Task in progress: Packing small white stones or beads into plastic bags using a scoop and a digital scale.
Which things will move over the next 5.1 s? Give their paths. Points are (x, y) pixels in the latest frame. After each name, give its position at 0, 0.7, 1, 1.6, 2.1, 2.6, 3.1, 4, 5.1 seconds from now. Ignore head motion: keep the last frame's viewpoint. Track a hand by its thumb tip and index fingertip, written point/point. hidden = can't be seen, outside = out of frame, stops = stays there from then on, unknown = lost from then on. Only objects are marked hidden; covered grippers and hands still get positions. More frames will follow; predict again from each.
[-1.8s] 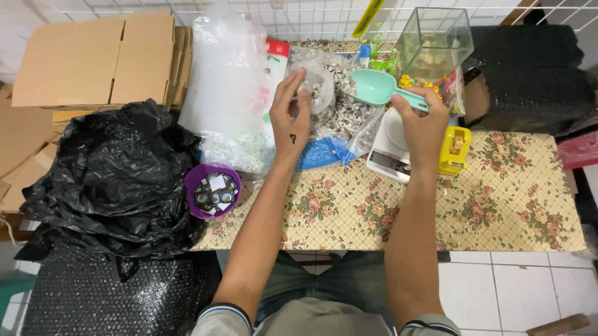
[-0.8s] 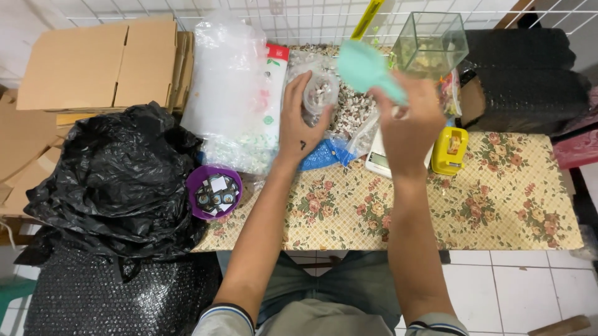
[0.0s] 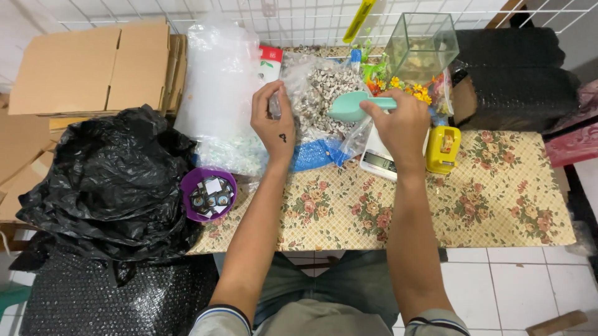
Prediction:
mint green plastic scoop: (355, 106) (356, 99) (365, 94) (360, 81) (364, 64) (358, 91) (362, 94) (335, 83) (335, 94)
small clear plastic bag of stones: (292, 96) (309, 98) (313, 94) (315, 99) (314, 96) (312, 90) (300, 89) (305, 94) (293, 95)
left hand: (282, 88)/(282, 83) (299, 97)/(299, 76) (317, 106)/(311, 97) (325, 112)/(323, 101) (318, 104)/(315, 100) (314, 98)/(306, 99) (295, 92)/(291, 95) (298, 96)/(296, 72) (279, 91)/(280, 90)
right hand: (360, 104)/(380, 101) (363, 105)/(372, 98) (377, 98)/(384, 93) (374, 89)/(384, 74) (377, 80)/(389, 64) (365, 95)/(373, 86) (368, 99)/(378, 92) (339, 95)/(344, 85) (328, 121)/(338, 95)

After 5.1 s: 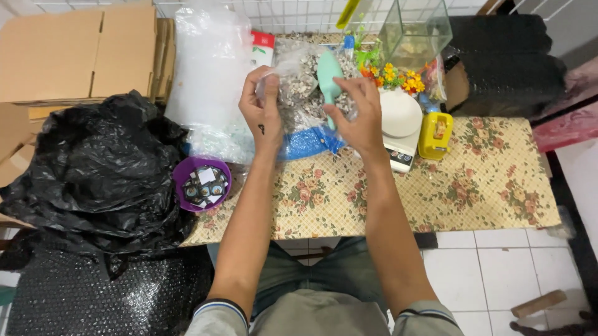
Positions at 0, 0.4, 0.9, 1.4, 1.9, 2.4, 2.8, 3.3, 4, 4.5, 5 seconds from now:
mint green plastic scoop: (329, 80) (334, 78) (334, 78) (334, 78) (335, 78) (329, 62) (270, 68) (276, 76) stops
small clear plastic bag of stones: (288, 79) (358, 115) (417, 103) (413, 106) (413, 106) (413, 106) (413, 106) (405, 104) (372, 78) (364, 84) (364, 86)
left hand: (273, 75)/(275, 74) (357, 109)/(357, 104) (379, 133)/(393, 129) (352, 114)/(366, 109) (356, 114)/(341, 88) (318, 96)/(328, 82) (284, 87)/(284, 92) (376, 112)/(383, 102) (356, 90)/(355, 84) (354, 91)/(353, 100) (351, 99)/(355, 99)
right hand: (323, 107)/(333, 81) (359, 123)/(369, 101) (424, 108)/(427, 103) (441, 122)/(459, 103) (450, 118)/(462, 106) (445, 117)/(455, 106) (436, 116)/(457, 101) (424, 110)/(425, 107) (372, 79)/(394, 55) (359, 89)/(379, 64) (354, 87)/(377, 64)

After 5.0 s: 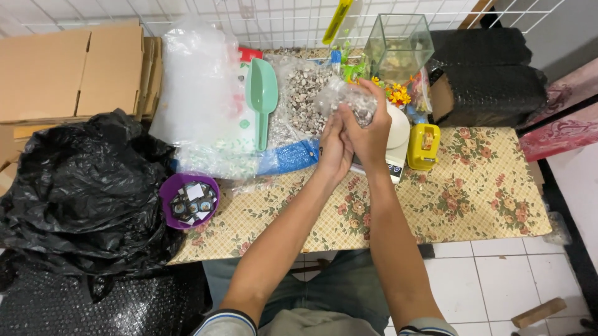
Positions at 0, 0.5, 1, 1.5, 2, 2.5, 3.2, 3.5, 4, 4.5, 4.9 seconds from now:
small clear plastic bag of stones: (349, 102) (347, 101) (393, 109) (392, 118) (392, 118) (380, 104) (336, 103) (334, 102) (338, 98) (342, 95) (393, 111)
left hand: (338, 113)/(342, 114) (342, 108)/(344, 104) (385, 116)/(383, 96) (352, 116)/(349, 81) (352, 119)/(358, 88) (380, 124)/(358, 86) (335, 108)/(340, 104) (334, 113)/(333, 124) (336, 103)/(335, 110) (352, 108)/(349, 97) (389, 136)/(394, 99)
right hand: (338, 103)/(360, 81) (348, 99)/(361, 81) (408, 112)/(415, 96) (425, 130)/(445, 104) (414, 130)/(428, 103) (405, 98)/(403, 89) (340, 101)/(348, 84) (332, 104)/(346, 78) (343, 100)/(346, 84) (353, 97)/(357, 90) (408, 113)/(412, 106)

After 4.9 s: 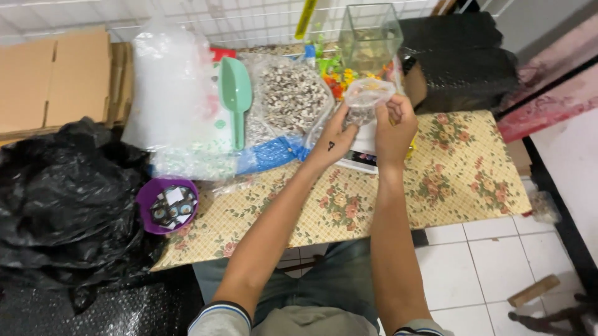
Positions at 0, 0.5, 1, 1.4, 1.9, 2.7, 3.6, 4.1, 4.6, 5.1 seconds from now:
mint green plastic scoop: (235, 92) (235, 92) (229, 86) (231, 76) (408, 83) (396, 118) (392, 108) (394, 114) (402, 120) (390, 122)
small clear plastic bag of stones: (366, 103) (370, 109) (361, 110) (361, 110) (361, 110) (366, 113) (365, 104) (368, 108) (387, 112) (369, 113)
left hand: (362, 127)/(363, 90) (303, 106)/(319, 88) (296, 121)/(317, 107) (310, 117)/(317, 102) (307, 106)/(317, 103) (379, 88)/(378, 97) (365, 124)/(357, 86) (357, 114)/(368, 90) (395, 100)/(401, 108) (352, 122)/(360, 97)
right hand: (379, 103)/(382, 96) (395, 112)/(391, 101) (222, 126)/(230, 100) (240, 98)/(240, 76) (423, 94)/(436, 91) (410, 124)/(428, 103) (415, 107)/(407, 99) (402, 109)/(405, 101) (398, 117)/(402, 103) (404, 123)/(402, 116)

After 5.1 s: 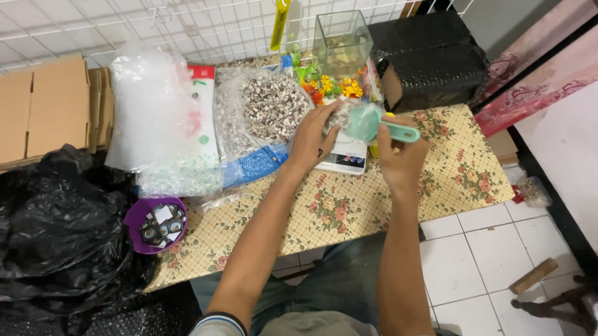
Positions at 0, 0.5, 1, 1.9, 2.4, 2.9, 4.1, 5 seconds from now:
mint green plastic scoop: (372, 125) (371, 122) (398, 128) (323, 107) (404, 136) (376, 125) (372, 122) (368, 107)
left hand: (335, 128)/(341, 103) (329, 130)/(344, 99) (344, 125)/(349, 116) (225, 109)/(224, 93) (348, 134)/(360, 125) (343, 131)/(358, 120) (342, 135)/(355, 110) (244, 104)/(236, 88)
right hand: (384, 125)/(382, 118) (388, 124)/(383, 128) (421, 133)/(417, 134) (329, 118)/(330, 104) (437, 141)/(429, 142) (391, 124)/(390, 124) (394, 129)/(389, 129) (393, 113)/(390, 113)

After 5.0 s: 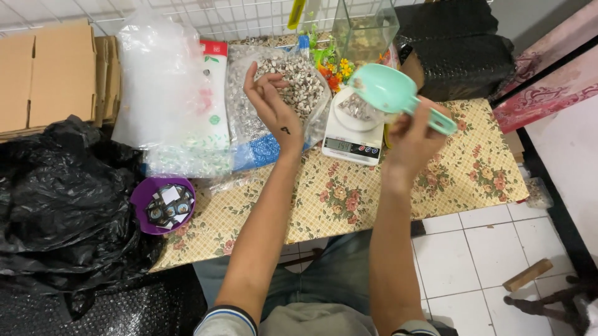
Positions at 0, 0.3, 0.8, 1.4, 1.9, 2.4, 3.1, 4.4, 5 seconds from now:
mint green plastic scoop: (394, 93) (336, 88) (427, 122) (388, 108) (394, 112) (431, 113) (353, 81) (415, 119) (404, 117)
small clear plastic bag of stones: (358, 106) (358, 106) (358, 106) (369, 102) (370, 99) (363, 101) (363, 101) (375, 98) (364, 100)
left hand: (264, 83)/(256, 65) (264, 81)/(263, 63) (339, 96)/(353, 82) (353, 117)/(360, 97) (346, 118)/(359, 89) (311, 97)/(321, 71) (260, 88)/(257, 70) (372, 113)/(377, 105) (374, 108)/(359, 85)
right hand: (421, 101)/(417, 102) (341, 106)/(343, 91) (458, 125)/(454, 122) (399, 107)/(395, 108) (417, 122)/(412, 120) (464, 127)/(457, 124) (380, 84)/(372, 84) (447, 122)/(436, 121) (431, 123)/(422, 119)

